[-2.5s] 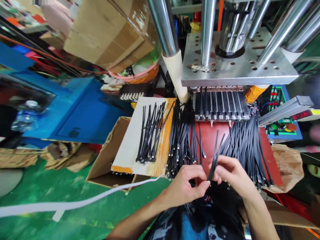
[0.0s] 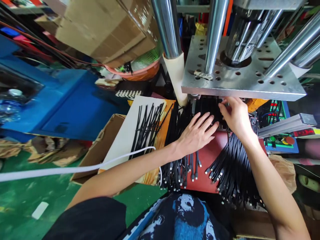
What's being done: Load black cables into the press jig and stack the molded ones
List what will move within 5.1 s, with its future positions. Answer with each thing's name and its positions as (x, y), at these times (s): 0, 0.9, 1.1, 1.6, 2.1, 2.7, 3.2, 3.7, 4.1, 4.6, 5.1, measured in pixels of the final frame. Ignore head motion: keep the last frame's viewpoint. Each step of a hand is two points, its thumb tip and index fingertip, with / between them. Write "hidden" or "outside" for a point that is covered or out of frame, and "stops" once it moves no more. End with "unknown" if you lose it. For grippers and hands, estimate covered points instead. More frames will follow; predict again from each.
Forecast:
pair of flat black cables: hidden hidden hidden hidden (213, 187) (224, 185) (229, 185) (218, 146) (232, 112) (232, 114) (230, 111)
left hand: (212, 137)/(217, 124) (220, 106)/(218, 98) (216, 104)/(218, 98) (200, 151)/(198, 156) (216, 190)/(212, 196) (230, 177)/(232, 174) (242, 188)/(236, 180) (228, 110)/(221, 117) (222, 119)/(227, 113) (227, 138)/(231, 124) (228, 118)/(229, 104)
right hand: (221, 108)/(218, 106) (223, 95)/(219, 92) (231, 116)/(227, 104) (240, 167)/(243, 174) (210, 209)/(214, 218) (215, 187)/(213, 195) (221, 183)/(220, 186) unknown

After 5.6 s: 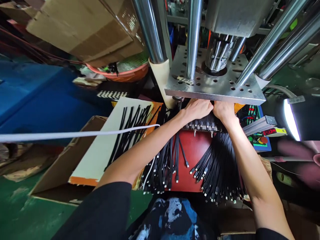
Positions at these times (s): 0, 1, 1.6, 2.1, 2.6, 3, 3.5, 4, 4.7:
pair of flat black cables: hidden hidden hidden (193, 177) (203, 188) (206, 175) (210, 173) (214, 144) (221, 115)
left hand: (210, 103)/(208, 104) (176, 152)/(176, 153) (182, 159)/(178, 162) (193, 176)/(189, 183) (194, 204)/(192, 209) (211, 169)/(211, 165) (217, 170)/(218, 175) (217, 120)/(214, 125) (214, 135)/(218, 128)
right hand: (215, 100)/(213, 97) (226, 165)/(228, 170) (210, 181)/(210, 187) (195, 189)/(197, 201) (205, 177)/(204, 189) (203, 179)/(202, 188) (211, 174)/(210, 178) (209, 174)/(213, 185) (218, 108)/(223, 113)

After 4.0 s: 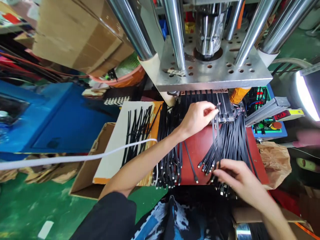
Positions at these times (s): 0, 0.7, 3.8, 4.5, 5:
pair of flat black cables: (217, 137) (223, 104) (224, 112) stops
left hand: (217, 110)/(216, 116) (217, 126)/(221, 119) (164, 206)/(168, 209) (194, 127)/(192, 112) (192, 127)/(192, 111)
right hand: (214, 167)/(220, 177) (218, 97)/(225, 102) unknown

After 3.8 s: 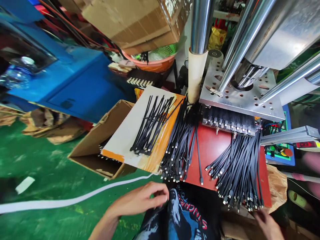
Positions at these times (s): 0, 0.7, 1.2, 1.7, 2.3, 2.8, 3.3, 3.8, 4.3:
left hand: (168, 197)/(168, 200) (215, 129)/(217, 115) (213, 129)/(217, 114) (210, 126)/(211, 114) (209, 113)/(207, 116) (210, 113)/(207, 120) (217, 118)/(215, 119) (212, 114)/(211, 116) (209, 109)/(202, 120)

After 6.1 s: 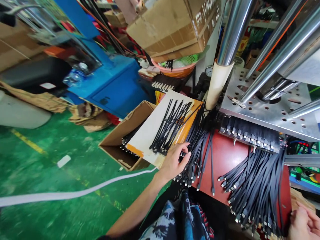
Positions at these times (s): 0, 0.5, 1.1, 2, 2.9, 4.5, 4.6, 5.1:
pair of flat black cables: (244, 129) (244, 129) (244, 129) (244, 129) (223, 177) hidden hidden hidden
pair of flat black cables: (257, 133) (257, 133) (257, 133) (257, 133) (229, 182) hidden hidden hidden
pair of flat black cables: (269, 137) (269, 137) (269, 137) (269, 137) (235, 188) hidden hidden hidden
pair of flat black cables: (232, 125) (232, 125) (232, 125) (232, 125) (214, 169) hidden hidden hidden
black plastic mold runner: hidden hidden hidden (270, 128) outside hidden hidden hidden
left hand: (188, 154)/(189, 146) (186, 156)/(192, 146) (187, 160)/(190, 150) (207, 187)/(211, 177) (239, 227)/(230, 235) unknown

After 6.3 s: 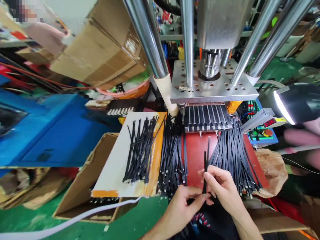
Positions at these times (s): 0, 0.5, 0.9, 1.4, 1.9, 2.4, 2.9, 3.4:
pair of flat black cables: (206, 177) (203, 174) (204, 174) (187, 151) (192, 117) (194, 118) (193, 115) (192, 121)
left hand: (209, 194)/(212, 203) (205, 159)/(208, 164) (206, 165)/(206, 163) (191, 124)/(191, 127) (187, 129)/(190, 118) (192, 137)/(195, 127) (196, 124)/(194, 113) (190, 112)/(191, 110)
right hand: (205, 175)/(199, 176) (207, 181)/(205, 186) (206, 175)/(201, 172) (187, 181)/(190, 190) (189, 116)/(193, 119) (192, 116)/(192, 114) (200, 115)/(195, 109) (199, 110)/(194, 104)

